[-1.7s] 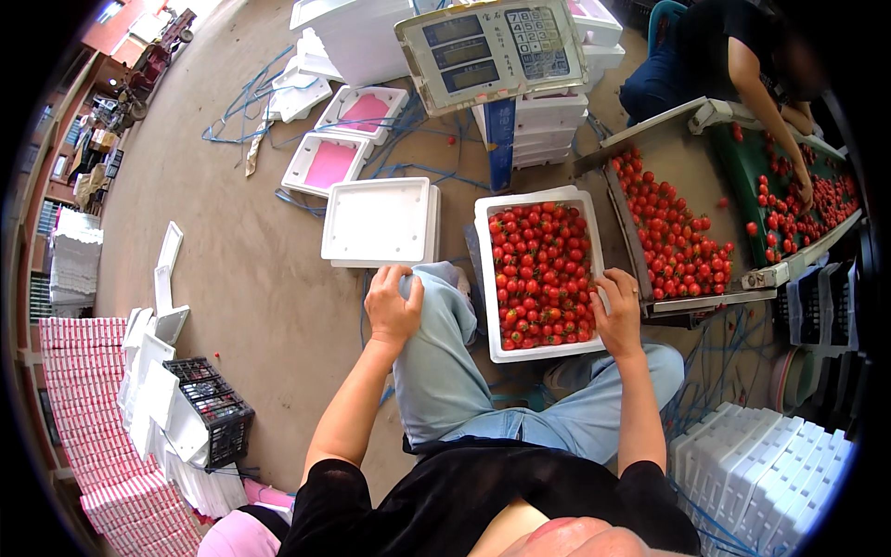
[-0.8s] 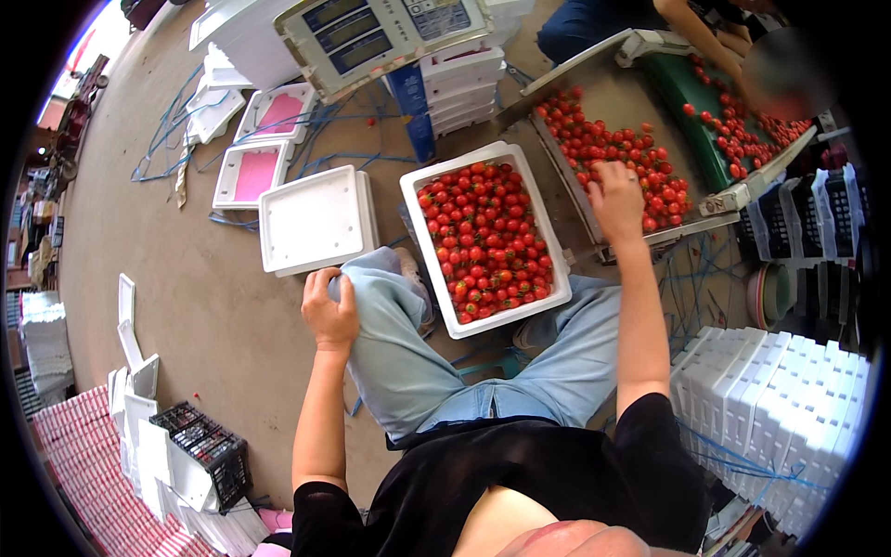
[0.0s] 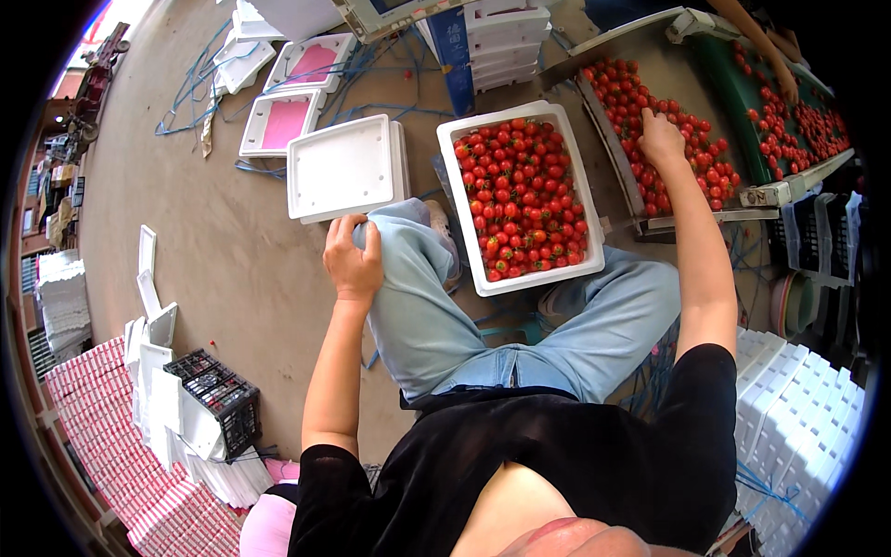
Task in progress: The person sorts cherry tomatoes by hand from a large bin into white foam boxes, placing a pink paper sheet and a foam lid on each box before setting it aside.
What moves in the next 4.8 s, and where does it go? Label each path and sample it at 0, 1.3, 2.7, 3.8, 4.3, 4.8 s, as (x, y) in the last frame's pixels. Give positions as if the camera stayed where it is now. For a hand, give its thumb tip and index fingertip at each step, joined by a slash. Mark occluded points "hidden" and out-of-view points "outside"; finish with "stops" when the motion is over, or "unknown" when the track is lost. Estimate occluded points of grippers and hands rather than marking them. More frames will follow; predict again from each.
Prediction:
pink paper sheet: hidden hidden (646, 337) (614, 315) (624, 318) (636, 315)
red cherry tomato: (649, 117) (519, 193) hidden hidden hidden hidden
a few cherry tomatoes: hidden hidden hidden hidden (689, 190) (648, 175)
left hand: (371, 224)/(367, 219) (375, 222)/(369, 217) (377, 221)/(370, 216) (678, 172)/(696, 159) (686, 208)/(699, 193) (660, 183)/(656, 175)
right hand: (646, 133)/(648, 118) (522, 193)/(521, 187) (672, 272)/(670, 265) (595, 322)/(599, 329) (601, 316)/(602, 323) (611, 326)/(613, 330)

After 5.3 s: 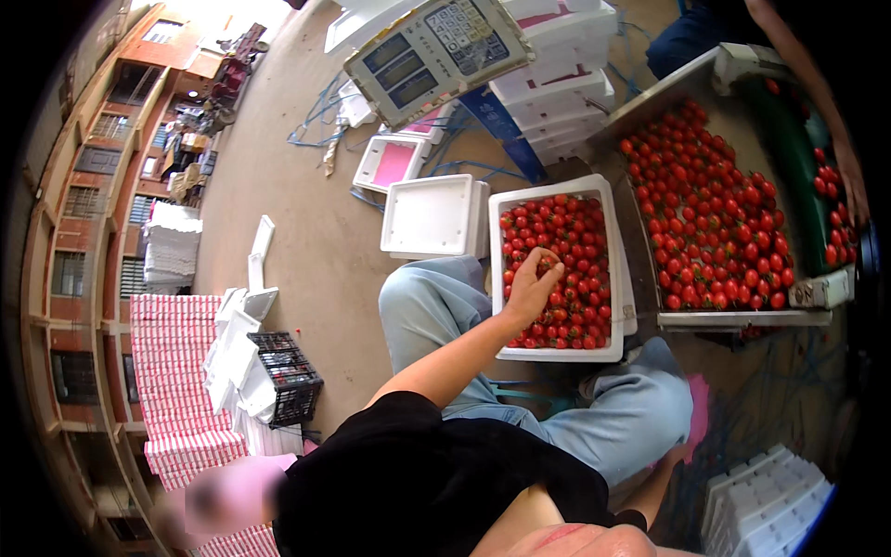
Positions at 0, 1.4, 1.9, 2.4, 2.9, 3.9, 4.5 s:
pink paper sheet: (695, 415) (517, 328) (437, 315) (452, 325) (452, 334) (507, 383) (550, 279)
left hand: (567, 269)/(560, 257) (499, 351)/(514, 326) (435, 344)/(446, 319) (453, 354)/(465, 329) (455, 359)/(459, 334) (480, 348)/(500, 336) (485, 238)/(468, 227)
right hand: (678, 435)/(678, 435) (733, 279)/(746, 255) (721, 231)/(721, 226) (615, 244)/(612, 223) (534, 307)/(539, 295) (559, 366)/(563, 330) (602, 327)/(587, 307)

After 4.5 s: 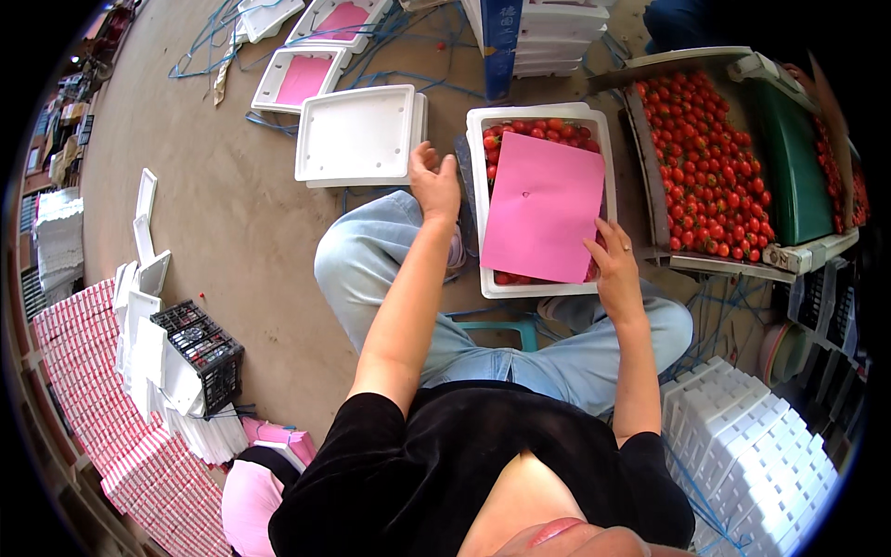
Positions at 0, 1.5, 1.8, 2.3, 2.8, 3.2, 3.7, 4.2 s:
white foam box: (543, 202) (543, 202) (543, 204) (515, 202) (247, 384) (331, 469) hidden hidden
pink paper sheet: (543, 207) (581, 177) hidden hidden hidden hidden hidden hidden
white foam lid: (356, 134) (449, 197) (537, 193) (513, 194) (296, 397) (329, 470) (349, 458) hidden
left hand: (452, 158)/(428, 144) (398, 266)/(430, 252) (478, 217)/(468, 199) (469, 216)/(475, 202) (315, 438)/(317, 416) (350, 490)/(347, 477) (330, 451)/(339, 450) (428, 273)/(397, 236)
right hand: (600, 260)/(586, 240) (544, 223)/(541, 191) (575, 205)/(608, 194) (570, 168)/(582, 178) (310, 352)/(288, 305) (399, 314)/(387, 280) (568, 108)/(574, 91) outside

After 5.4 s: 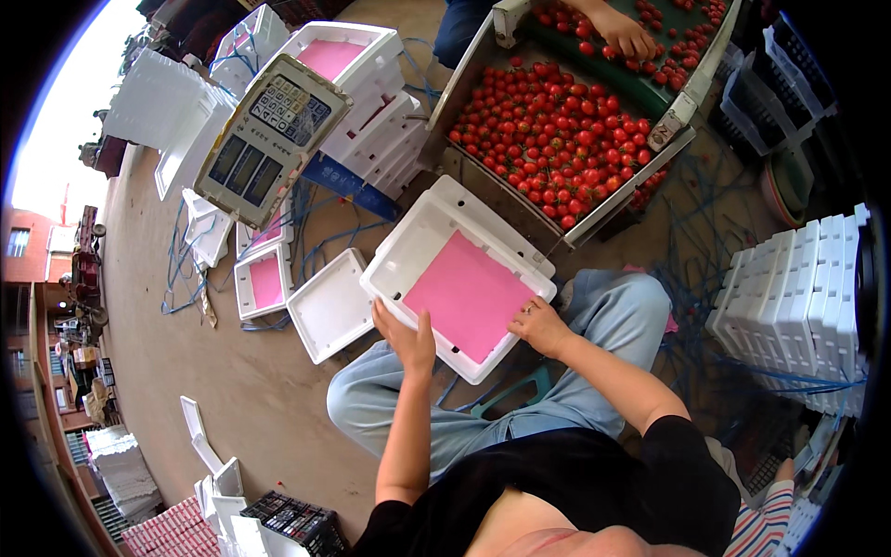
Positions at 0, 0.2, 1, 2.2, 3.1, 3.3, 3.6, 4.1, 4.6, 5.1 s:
metal bin gate: (501, 188) (501, 188) (494, 222) hidden hidden (488, 205) (491, 204) (497, 180) (505, 186) (505, 186)
left hand: (425, 309)/(385, 294) (437, 156)/(425, 114) (425, 199)/(412, 160) (417, 187)/(415, 158) (433, 191)/(420, 158) (428, 192)/(419, 159) (420, 178)/(417, 149) (439, 152)/(436, 139) (445, 251)/(436, 234) (493, 272)/(486, 249)
right hand: (521, 332)/(515, 329) (523, 319)/(518, 317) (613, 181)/(603, 139) (529, 170)/(534, 139) (454, 178)/(454, 153) (461, 229)/(451, 193) (559, 253)/(534, 193) (500, 240)/(495, 214) (466, 296)/(458, 264) (490, 334)/(485, 329)

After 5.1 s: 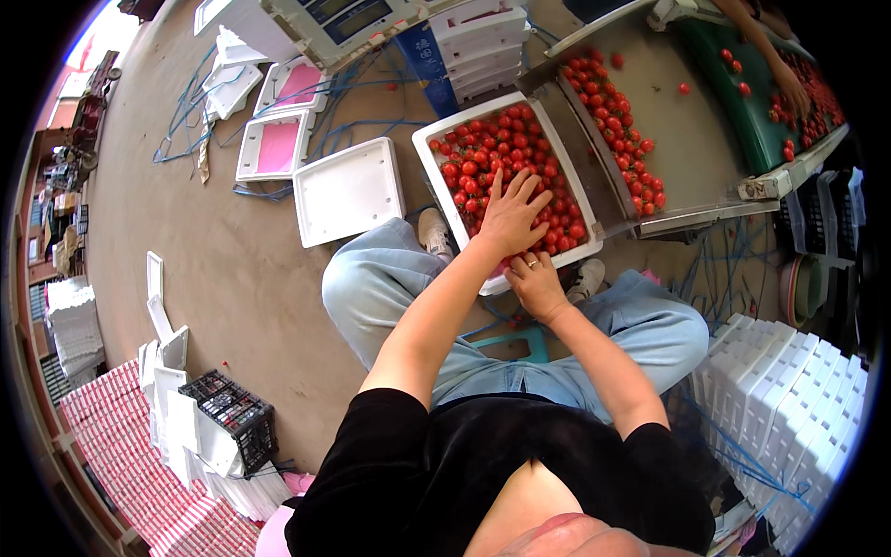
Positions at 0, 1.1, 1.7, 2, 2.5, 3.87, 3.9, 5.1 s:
handful of cherry tomatoes: hidden hidden hidden hidden hidden (502, 202) (505, 199) (605, 129)
left hand: (545, 221)/(548, 196) (506, 245)/(503, 218) (524, 284)/(519, 251) (517, 275)/(508, 244) (490, 256)/(478, 236) (518, 216)/(520, 197) (518, 215)/(520, 196) (603, 105)/(601, 98)
right hand: (515, 280)/(511, 273) (529, 270)/(529, 249) (558, 283)/(562, 268) (551, 282)/(559, 259) (520, 261)/(516, 235) (703, 245)/(702, 238) (705, 247)/(703, 240) (698, 249)/(695, 242)

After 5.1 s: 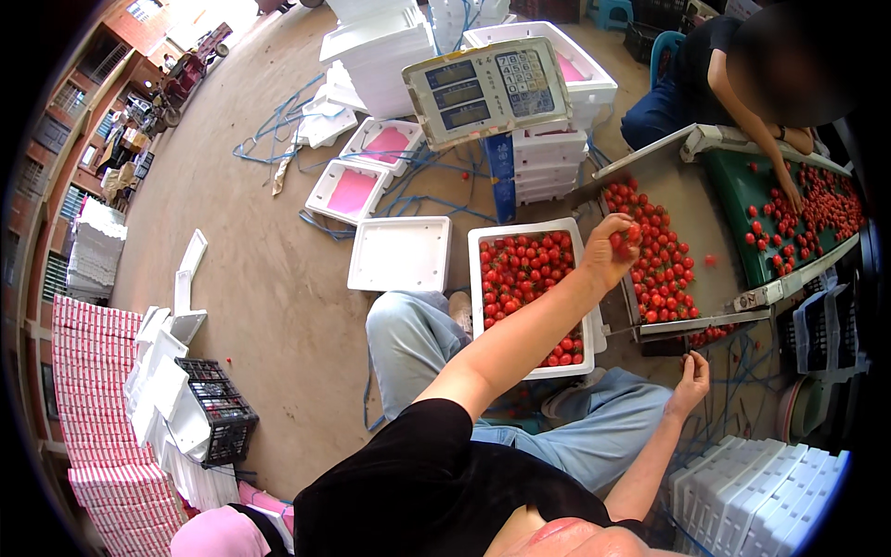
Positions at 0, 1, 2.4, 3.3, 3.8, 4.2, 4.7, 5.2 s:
pink paper sheet: hidden (621, 431) (645, 418) (550, 362) (524, 350) (522, 352) (426, 325) (405, 333)
handful of cherry tomatoes: hidden (534, 306) (646, 270) hidden hidden hidden hidden hidden
left hand: (627, 222)/(627, 217) (537, 318)/(541, 306) (639, 258)/(637, 241) (555, 407)/(556, 395) (485, 352)/(476, 331) (485, 357)/(485, 333) (408, 337)/(410, 314) (392, 343)/(395, 320)
right hand: (692, 357)/(691, 351) (613, 437)/(614, 440) (652, 439)/(651, 436) (582, 392)/(589, 376) (549, 379)/(553, 359) (579, 324)/(582, 297) (681, 250)/(687, 237) (639, 241)/(638, 237)

